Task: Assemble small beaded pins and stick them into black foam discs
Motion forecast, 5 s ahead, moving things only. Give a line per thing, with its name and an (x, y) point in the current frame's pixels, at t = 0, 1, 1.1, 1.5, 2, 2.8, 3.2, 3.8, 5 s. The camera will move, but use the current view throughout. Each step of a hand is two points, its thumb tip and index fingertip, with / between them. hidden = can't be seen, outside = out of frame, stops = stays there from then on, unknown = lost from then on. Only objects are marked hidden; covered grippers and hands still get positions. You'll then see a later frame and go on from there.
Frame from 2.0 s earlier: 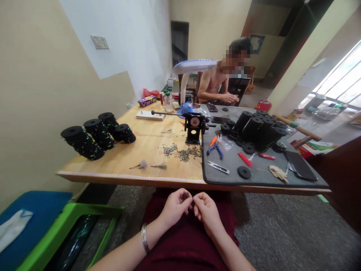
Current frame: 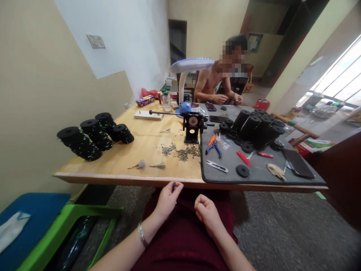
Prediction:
thin wire bundle with dark beaded tip: hidden (180, 195) (179, 195) hidden hidden (171, 167) stops
left hand: (183, 186)/(183, 189) (190, 195)/(188, 200) (189, 194)/(189, 198) (181, 178)/(182, 180) (180, 161)/(180, 163) (191, 167)/(194, 169) (188, 176)/(189, 179) (192, 187)/(193, 188) (187, 190)/(189, 191)
right hand: (196, 206)/(198, 207) (190, 196)/(188, 195) (188, 195)/(189, 199) (195, 193)/(198, 198) (199, 191)/(198, 196) (203, 191)/(204, 197) (203, 190)/(204, 195) (202, 192)/(200, 196) (190, 193)/(192, 199)

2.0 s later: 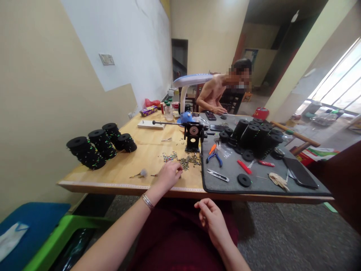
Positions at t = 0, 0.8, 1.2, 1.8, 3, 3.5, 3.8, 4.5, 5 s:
left hand: (181, 170)/(181, 172) (192, 177)/(195, 178) (189, 185)/(190, 189) (193, 197)/(194, 198) (188, 200)/(190, 201) (188, 199)/(190, 202) (189, 199)/(189, 201) (191, 201)/(191, 202) (187, 203)/(187, 204)
right hand: (200, 201)/(199, 207) (204, 201)/(205, 207) (204, 200)/(205, 206) (202, 202)/(201, 207) (191, 203)/(193, 210) (191, 203)/(193, 210) (191, 203)/(193, 209) (192, 201)/(193, 208) (190, 204)/(194, 212)

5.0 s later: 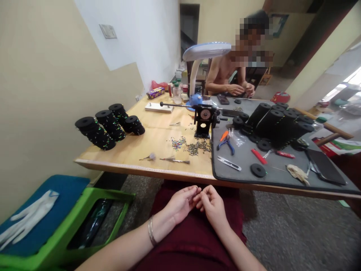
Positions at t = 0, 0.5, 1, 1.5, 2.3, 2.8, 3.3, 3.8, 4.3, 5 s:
thin wire bundle with dark beaded tip: (182, 161) (182, 161) (182, 161) (182, 161) (182, 161) (182, 161) (182, 161) (182, 161) (182, 161) (192, 166)
left hand: (197, 188)/(197, 189) (197, 189)/(198, 190) (198, 190)/(199, 191) (199, 191)/(199, 192) (199, 190)/(199, 194) (196, 182)/(192, 188) (191, 177)/(185, 185) (203, 192)/(204, 199) (196, 189)/(195, 196) (192, 170)/(193, 170)
right hand: (200, 190)/(203, 198) (199, 190)/(202, 197) (199, 190)/(202, 196) (200, 190)/(201, 195) (199, 193)/(200, 197) (201, 197)/(198, 201) (216, 197)/(211, 196) (206, 198)/(202, 184) (197, 200)/(199, 206) (209, 188)/(210, 195)

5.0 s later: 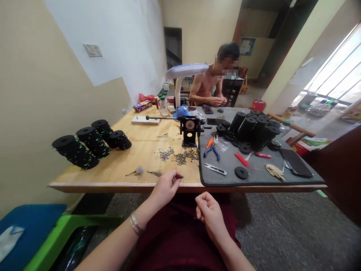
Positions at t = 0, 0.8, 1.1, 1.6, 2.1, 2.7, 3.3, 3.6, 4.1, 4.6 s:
thin wire bundle with dark beaded tip: (179, 176) (187, 214) (190, 215) (187, 214) (186, 214) (186, 214) hidden hidden hidden hidden
left hand: (180, 179)/(181, 180) (193, 204)/(187, 206) (193, 203)/(188, 203) (191, 201)/(187, 204) (190, 202)/(188, 203) (190, 202)/(187, 203) (188, 204)/(187, 204) (189, 205)/(189, 207) (190, 206)/(190, 207) (191, 209)/(190, 208)
right hand: (196, 196)/(199, 203) (190, 200)/(193, 205) (191, 198)/(194, 205) (189, 202)/(191, 210) (186, 206)/(190, 214) (186, 206)/(190, 215) (189, 203)/(191, 210) (190, 201)/(192, 206) (194, 198)/(195, 204) (195, 197)/(198, 204)

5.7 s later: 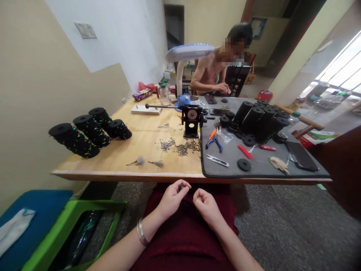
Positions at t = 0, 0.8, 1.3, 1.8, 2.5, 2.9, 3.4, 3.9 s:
thin wire bundle with dark beaded tip: (182, 188) (179, 199) (178, 190) (179, 194) (174, 164) stops
thin wire bundle with fanned gray tip: (156, 163) (156, 163) (156, 163) (156, 163) (159, 162) (159, 165) (179, 193) (186, 202)
left hand: (190, 188)/(191, 188) (194, 196)/(195, 191) (189, 190)/(188, 193) (187, 193)/(187, 198) (155, 165)/(163, 158) (163, 165)/(165, 162) (183, 188)/(180, 188) (192, 197)/(187, 199)
right hand: (195, 200)/(197, 203) (197, 196)/(199, 198) (192, 198)/(192, 198) (188, 197)/(192, 202) (197, 189)/(198, 195) (198, 188)/(199, 194) (197, 187)/(197, 193) (192, 189)/(192, 195)

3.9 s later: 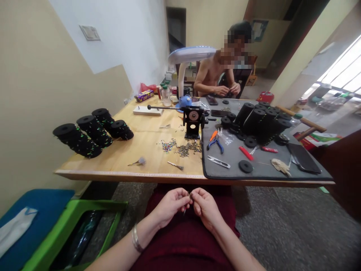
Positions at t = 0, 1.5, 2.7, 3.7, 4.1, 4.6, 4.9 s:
thin wire bundle with fanned gray tip: (187, 203) (188, 198) (185, 195) stops
left hand: (193, 198)/(188, 200) (192, 193)/(189, 196) stops
right hand: (193, 191)/(193, 196) (194, 192)/(197, 198) (196, 190)/(196, 194) (194, 191)/(195, 198) (202, 185)/(202, 189) (196, 189)/(196, 193) (197, 188)/(196, 193)

